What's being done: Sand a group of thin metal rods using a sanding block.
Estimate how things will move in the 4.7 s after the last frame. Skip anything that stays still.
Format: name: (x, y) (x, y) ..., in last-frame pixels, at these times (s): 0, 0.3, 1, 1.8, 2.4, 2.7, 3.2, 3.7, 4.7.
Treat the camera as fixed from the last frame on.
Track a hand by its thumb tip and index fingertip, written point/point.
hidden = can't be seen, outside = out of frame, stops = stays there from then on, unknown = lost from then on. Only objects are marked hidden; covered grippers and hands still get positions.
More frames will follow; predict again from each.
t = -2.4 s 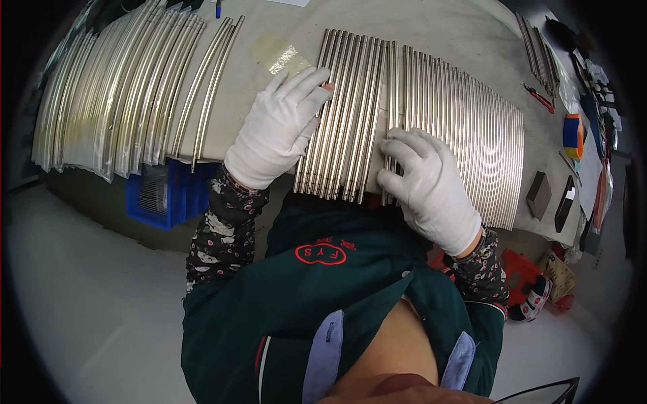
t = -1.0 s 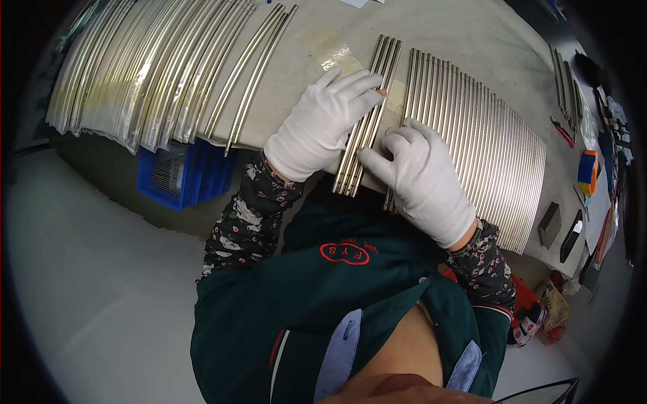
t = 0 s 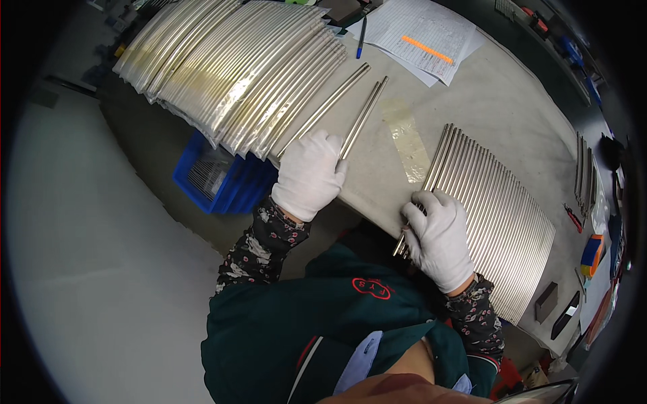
dark sanding block: (546, 301) (546, 301) (546, 301) (546, 301) (546, 301) (546, 301) (546, 301) (548, 295) (392, 278)
bunch of thin metal rods: (425, 190) (434, 190) (442, 198) (438, 201) (441, 200) (433, 204) (440, 202) stops
pair of thin metal rods: (323, 109) (335, 103) hidden hidden hidden hidden hidden hidden hidden
left hand: (339, 163)/(336, 144) (324, 121)/(319, 108) (411, 145)/(420, 125) (449, 131)/(452, 115) (447, 131)/(454, 115) (455, 167)/(477, 143) (459, 181)/(483, 156) (411, 269)/(466, 238) (458, 209)/(485, 193)
right hand: (406, 228)/(409, 210) (408, 231)/(414, 218) (426, 289)/(445, 244) (405, 261)/(436, 215) (392, 250)/(427, 203) (409, 282)/(443, 231) (545, 272)/(567, 274) (543, 285)/(558, 287) (387, 291)/(386, 274)

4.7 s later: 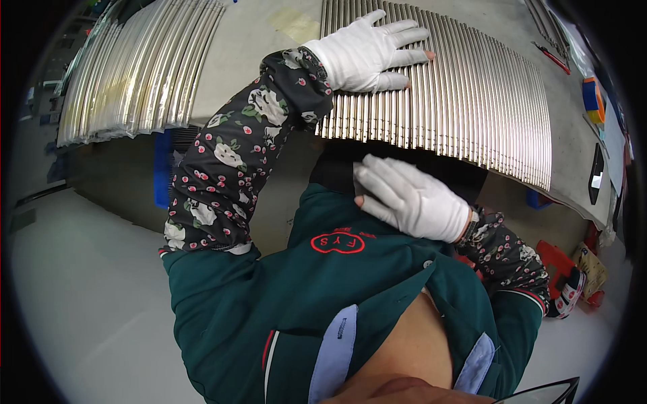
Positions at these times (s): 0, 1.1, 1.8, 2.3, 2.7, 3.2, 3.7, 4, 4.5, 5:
dark sanding block: (361, 180) (357, 152) (375, 174) (417, 187) (434, 166) (447, 167) (462, 181) (482, 175) (494, 185) (494, 200)
left hand: (407, 79)/(430, 51) (394, 82)/(420, 51) (391, 83)/(417, 48) (429, 88)/(465, 62) (438, 106)/(467, 77) (434, 109)/(462, 76) (434, 107)/(458, 75) (433, 107)/(456, 74) (416, 98)/(453, 74) (460, 113)/(489, 75)
right hand: (366, 199)/(351, 176) (370, 185)/(361, 163) (389, 191)/(377, 176) (422, 194)/(419, 178) (432, 194)/(428, 179) (444, 192)/(442, 174) (458, 198)/(459, 188) (468, 199)/(472, 188) (483, 206)/(485, 195) (488, 216)/(490, 208)

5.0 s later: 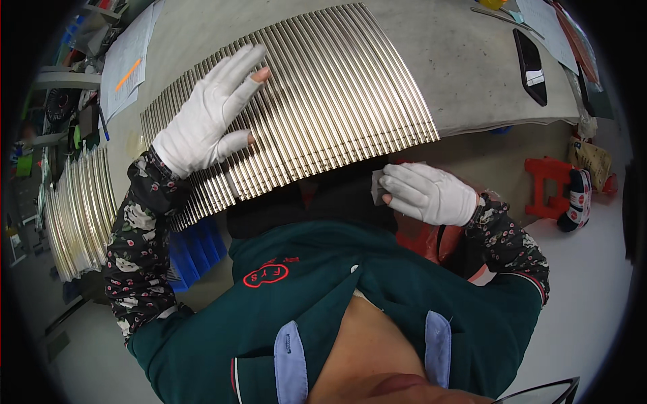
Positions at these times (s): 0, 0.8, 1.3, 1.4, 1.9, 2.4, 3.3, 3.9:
dark sanding block: (379, 187) (408, 163) (412, 156) (411, 174) (445, 26) (433, 19) stops
left hand: (262, 140)/(279, 71) (390, 109)/(415, 74) (389, 110)/(413, 74) (389, 109)/(413, 74) (368, 245)/(415, 232) (309, 111)/(330, 58) (318, 113)/(332, 61) (322, 108)/(335, 59)
right hand: (394, 201)/(387, 193) (423, 179)/(414, 166) (425, 168)/(425, 160) (421, 180)/(419, 174) (438, 48)/(452, 15) outside outside outside

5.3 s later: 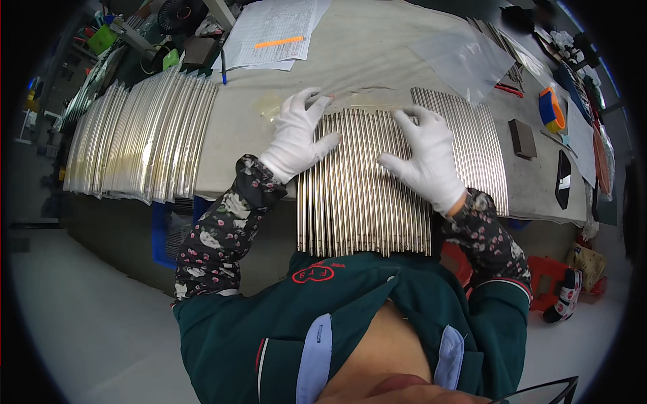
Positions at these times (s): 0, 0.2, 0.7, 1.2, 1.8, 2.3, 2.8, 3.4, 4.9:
dark sanding block: (523, 138) (523, 138) (523, 138) (523, 138) (523, 138) (523, 125) (523, 112) outside (538, 138)
bunch of thin metal rods: (362, 182) (360, 183) (376, 178) (406, 98) (407, 98) (380, 88) (384, 85) (388, 96) (387, 88)
left hand: (330, 141)/(329, 100) (273, 197)/(304, 153) (378, 211)/(412, 219) (424, 128)/(428, 84) (406, 138)/(404, 70) (417, 74)/(401, 47) (421, 68)/(408, 37) (433, 64)/(415, 23) (426, 79)/(414, 45)
right hand: (386, 157)/(401, 120) (457, 213)/(452, 228) (380, 234)/(364, 221) (450, 109)/(442, 70) (381, 98)/(384, 49) (487, 83)/(504, 63) (511, 109)/(523, 99) (419, 18)/outside (440, 75)/(439, 44)

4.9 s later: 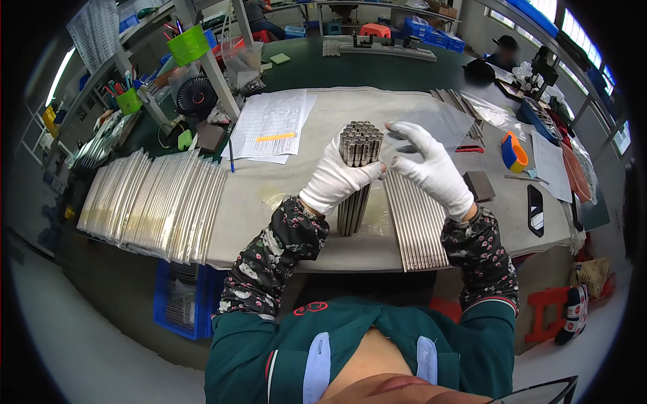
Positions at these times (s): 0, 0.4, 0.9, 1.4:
left hand: (383, 166)/(374, 139) (368, 156)/(366, 138) (368, 161)/(364, 140) (369, 163)/(365, 142)
right hand: (395, 160)/(394, 133) (365, 150)/(369, 135) (365, 151)/(369, 135) (365, 145)/(366, 132)

